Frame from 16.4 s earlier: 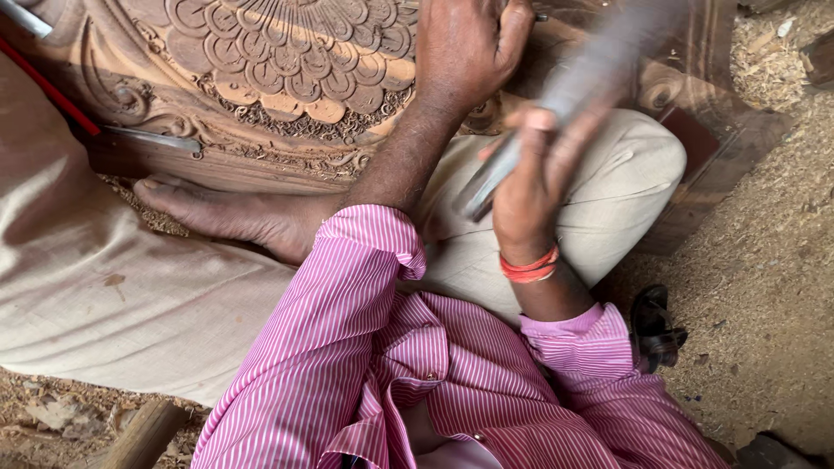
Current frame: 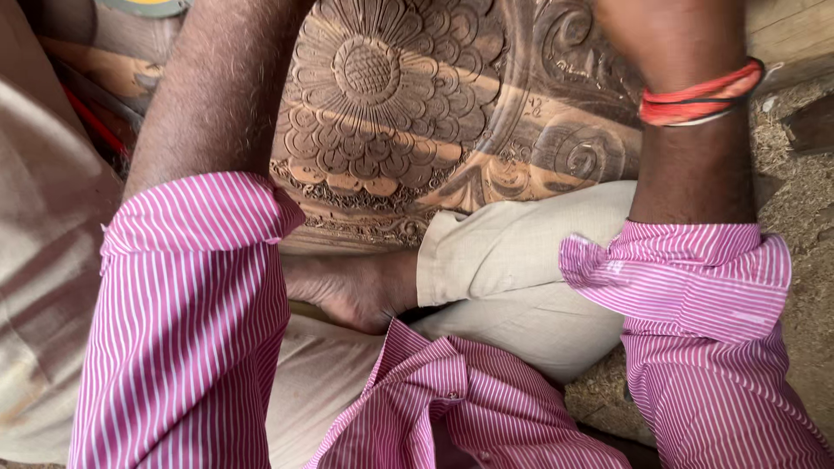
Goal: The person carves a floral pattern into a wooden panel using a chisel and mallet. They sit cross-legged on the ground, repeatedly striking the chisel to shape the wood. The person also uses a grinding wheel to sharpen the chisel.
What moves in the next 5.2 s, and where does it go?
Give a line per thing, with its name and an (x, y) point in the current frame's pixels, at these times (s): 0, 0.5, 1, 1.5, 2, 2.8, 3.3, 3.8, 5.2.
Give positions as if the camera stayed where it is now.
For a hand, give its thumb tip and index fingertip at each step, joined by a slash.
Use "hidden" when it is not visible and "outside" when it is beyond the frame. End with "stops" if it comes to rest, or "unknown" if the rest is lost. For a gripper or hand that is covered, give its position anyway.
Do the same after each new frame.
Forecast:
dark wooden bar mallet: hidden hidden (593, 24) (541, 41) (520, 49) (565, 4) (556, 9) (556, 9) outside
thin steel chisel: hidden hidden hidden (358, 151) (345, 183) stops
left hand: (285, 22)/(287, 4) (283, 35)/(284, 19) (314, 26)/(317, 12) (365, 161)/(350, 144) (114, 172)/(120, 175) (222, 161)/(210, 165) (234, 160)/(215, 150) (286, 188)/(276, 181) (173, 73)/(162, 62)

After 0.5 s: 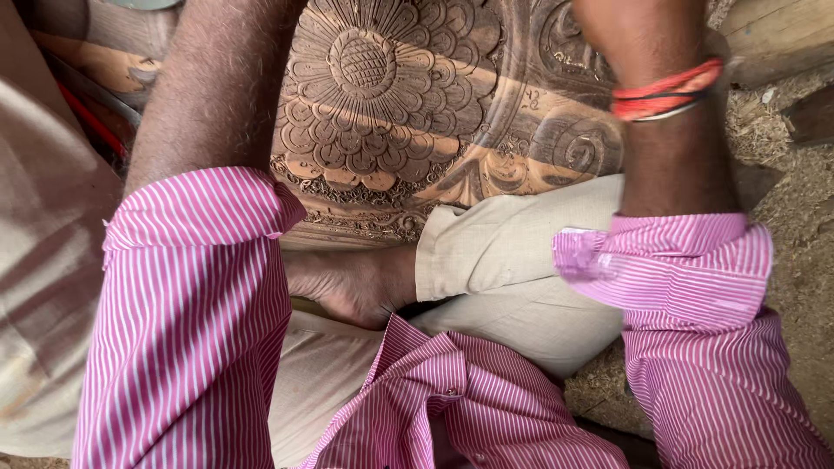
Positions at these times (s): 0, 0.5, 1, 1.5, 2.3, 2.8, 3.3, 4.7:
dark wooden bar mallet: hidden (608, 26) (553, 42) (531, 49) (578, 3) (568, 8) (568, 8) outside
thin steel chisel: hidden hidden (363, 156) (349, 188) stops
left hand: (287, 36)/(288, 19) (319, 24)/(322, 10) (370, 163)/(355, 145) (114, 174)/(121, 177) (224, 164)/(212, 166) (236, 162)/(217, 151) (289, 190)/(279, 183) (174, 73)/(163, 62)

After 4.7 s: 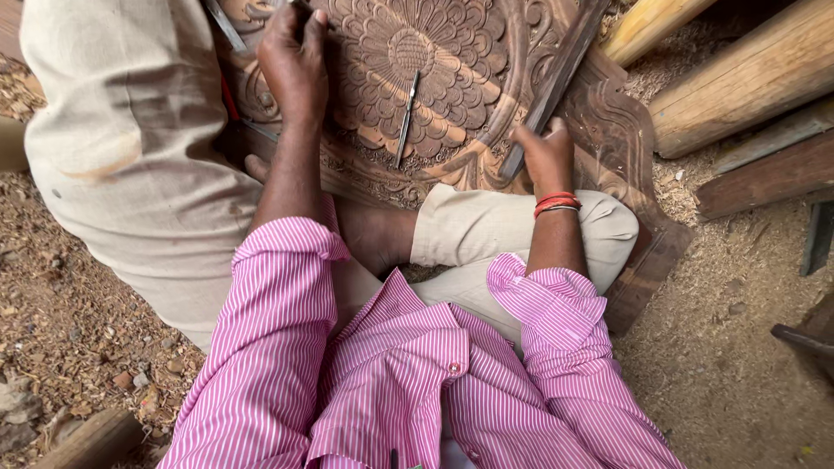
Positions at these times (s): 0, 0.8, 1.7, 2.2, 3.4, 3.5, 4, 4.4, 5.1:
dark wooden bar mallet: (556, 81) (563, 76) (370, 36) (400, 16) (503, 71) (492, 74) (463, 79) (444, 74) (424, 50)
thick round-headed steel chisel: (298, 10) (300, 33) (317, 19) (321, 14) (290, 43) (290, 40) (297, 40) (304, 43) (324, 46)
left hand: (317, 13)/(313, 4) (310, 14)/(312, 28) (314, 20)/outside (317, 22)/outside (309, 48)/(301, 34) (310, 44)/(297, 29) (318, 45)/(313, 39) (318, 47)/(314, 44) (316, 53)/(309, 40)
right hand: (515, 130)/(542, 115) (552, 92)/(543, 93) (376, 86)/(393, 8) (380, 53)/outside (458, 125)/(519, 79) (455, 128)/(514, 83) (439, 140)/(488, 88) (423, 139)/(475, 96) (399, 114)/(431, 88)

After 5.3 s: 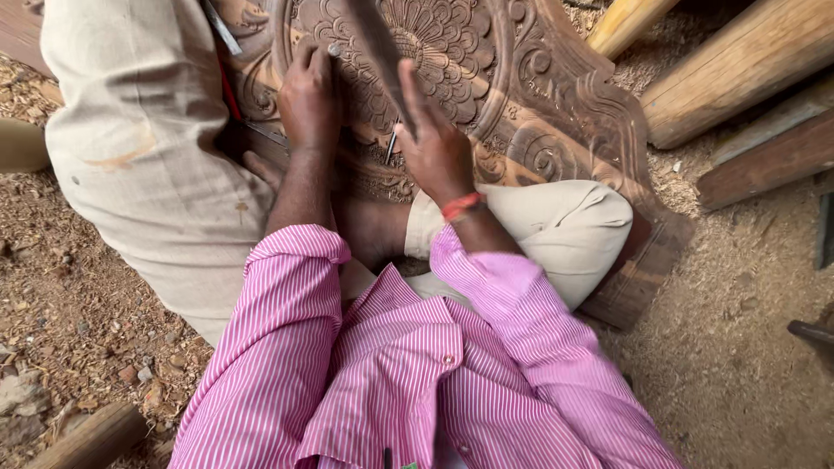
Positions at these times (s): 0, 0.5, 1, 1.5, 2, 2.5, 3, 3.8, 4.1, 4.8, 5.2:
dark wooden bar mallet: (378, 50) (507, 88) (514, 91) (486, 87) (450, 83) (395, 88) (487, 91) (504, 109) (497, 108) (370, 98) (434, 90)
thick round-headed steel chisel: (334, 55) (299, 65) (314, 68) (319, 71) (324, 64) (340, 76) (292, 66) (342, 84) (344, 87) (355, 96) (361, 100)
left hand: (318, 64)/(323, 51) (312, 63)/(311, 57) (333, 71)/(328, 68) (334, 73)/(331, 68) (334, 71)/(329, 66) (337, 82)/(331, 76) (307, 65)/(301, 64) (356, 90)/(350, 89) (358, 92)/(352, 93) (356, 102)/(351, 94) (361, 102)/(354, 96)
right hand: (401, 122)/(406, 64) (489, 110)/(518, 83) (476, 110)/(479, 109) (457, 121)/(455, 122) (424, 138)/(457, 98) (395, 137)/(422, 107) (459, 131)/(470, 128) (520, 115)/(484, 113) (513, 114)/(479, 116) (392, 146)/(416, 127) (410, 147)/(431, 137)

